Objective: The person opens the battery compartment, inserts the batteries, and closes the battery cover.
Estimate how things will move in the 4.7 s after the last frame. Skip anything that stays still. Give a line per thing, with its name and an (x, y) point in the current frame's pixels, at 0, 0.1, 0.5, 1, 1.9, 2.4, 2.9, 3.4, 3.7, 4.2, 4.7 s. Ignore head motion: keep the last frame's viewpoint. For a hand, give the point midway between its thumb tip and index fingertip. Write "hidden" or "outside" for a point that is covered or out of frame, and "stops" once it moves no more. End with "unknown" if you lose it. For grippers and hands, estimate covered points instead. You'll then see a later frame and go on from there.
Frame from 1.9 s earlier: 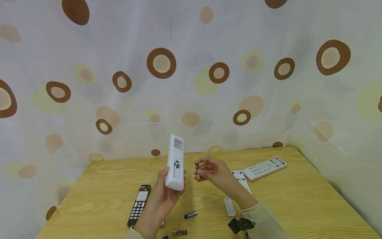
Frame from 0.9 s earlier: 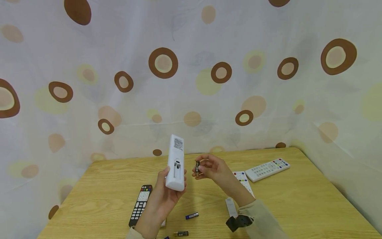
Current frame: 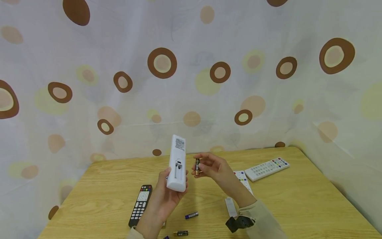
white remote control: (177, 163) (178, 163) (180, 164) (182, 164) (185, 163) (185, 161) (186, 160) stops
black and gold battery: (197, 167) (197, 167) (196, 168) (196, 168) (197, 163) (198, 161) (196, 164) (191, 167) (192, 165) (200, 159) (197, 156)
dark blue battery: hidden hidden hidden hidden hidden (222, 235) (216, 227) (210, 221) (207, 217) (202, 211) (202, 211)
left hand: (179, 164) (180, 164) (182, 164) (184, 165) (187, 166) (191, 167) (189, 167) (190, 168) (192, 168) stops
right hand: (201, 160) (201, 160) (201, 164) (201, 163) (204, 160) (206, 158) (204, 159) (198, 163) (201, 161) (208, 156) (207, 156)

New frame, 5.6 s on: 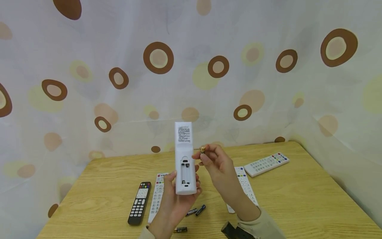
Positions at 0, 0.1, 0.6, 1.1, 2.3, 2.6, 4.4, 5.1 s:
black and gold battery: (202, 151) (201, 152) (190, 164) (187, 173) (182, 169) (181, 169) (180, 169) (177, 169)
black and gold battery: (180, 230) (180, 230) (180, 230) (180, 230) (180, 230) (180, 230) hidden (197, 186)
left hand: (192, 165) (191, 164) (191, 166) (192, 164) (186, 162) (186, 162) stops
right hand: (205, 152) (205, 152) (196, 159) (192, 166) (193, 167) (203, 166) (189, 234) (196, 181)

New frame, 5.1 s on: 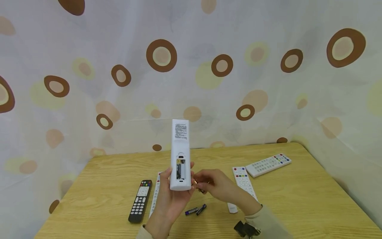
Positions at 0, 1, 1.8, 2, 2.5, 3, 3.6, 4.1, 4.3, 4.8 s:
black and gold battery: (199, 187) (202, 178) (203, 178) (202, 177) (199, 174) (205, 172) (203, 167) (201, 168) (200, 168) (200, 165)
right hand: (198, 181) (203, 173) (206, 170) (206, 169) (207, 167) (209, 163) (207, 162) (206, 162) (206, 162) (208, 165)

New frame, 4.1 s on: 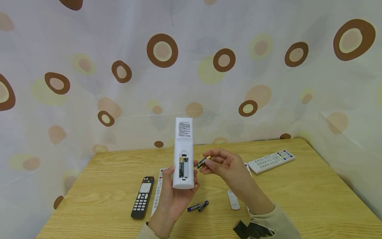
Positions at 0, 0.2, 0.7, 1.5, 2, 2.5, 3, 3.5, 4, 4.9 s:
black and gold battery: (203, 162) (202, 162) (202, 159) (200, 162) (194, 169) (195, 168) (202, 169) (206, 166) (206, 165) (209, 162)
right hand: (208, 158) (207, 158) (210, 160) (204, 158) (200, 171) (203, 168) (208, 164) (208, 157) (209, 157) (210, 154)

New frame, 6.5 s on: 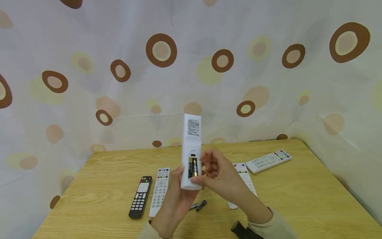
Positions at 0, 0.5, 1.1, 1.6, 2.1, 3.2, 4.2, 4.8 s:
white remote control: (192, 152) (195, 156) (192, 157) (192, 158) (191, 157) (194, 152) (200, 151) (202, 149)
black and gold battery: (190, 167) (193, 170) (190, 169) (190, 170) (189, 169) (193, 162) (199, 157) hidden
white battery cover: (232, 206) (232, 206) (232, 206) (232, 206) (224, 205) (214, 175) (191, 172) (193, 169)
left hand: (195, 160) (197, 162) (195, 161) (195, 162) (194, 162) (201, 155) (205, 156) (206, 155)
right hand: (200, 168) (202, 161) (215, 170) (229, 184) (228, 188) (220, 157) (208, 147) (206, 149)

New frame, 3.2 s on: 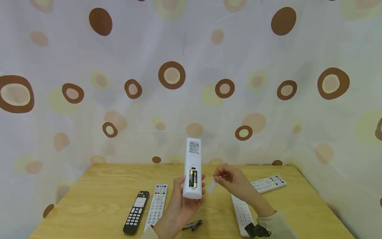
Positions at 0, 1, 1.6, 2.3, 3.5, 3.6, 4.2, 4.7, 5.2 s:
white remote control: (193, 168) (199, 168) (201, 166) (201, 165) (190, 166) (190, 168) (179, 190) (176, 205) (179, 209)
white battery cover: (213, 185) (200, 177) (201, 177) (201, 176) hidden hidden hidden hidden hidden
left hand: (199, 171) (203, 173) (204, 172) (203, 173) (199, 174) (198, 176) (182, 184) (180, 200) (183, 202)
right hand: (217, 175) (206, 164) (205, 166) (210, 157) (197, 168) (197, 170) (189, 188) (187, 205) (191, 207)

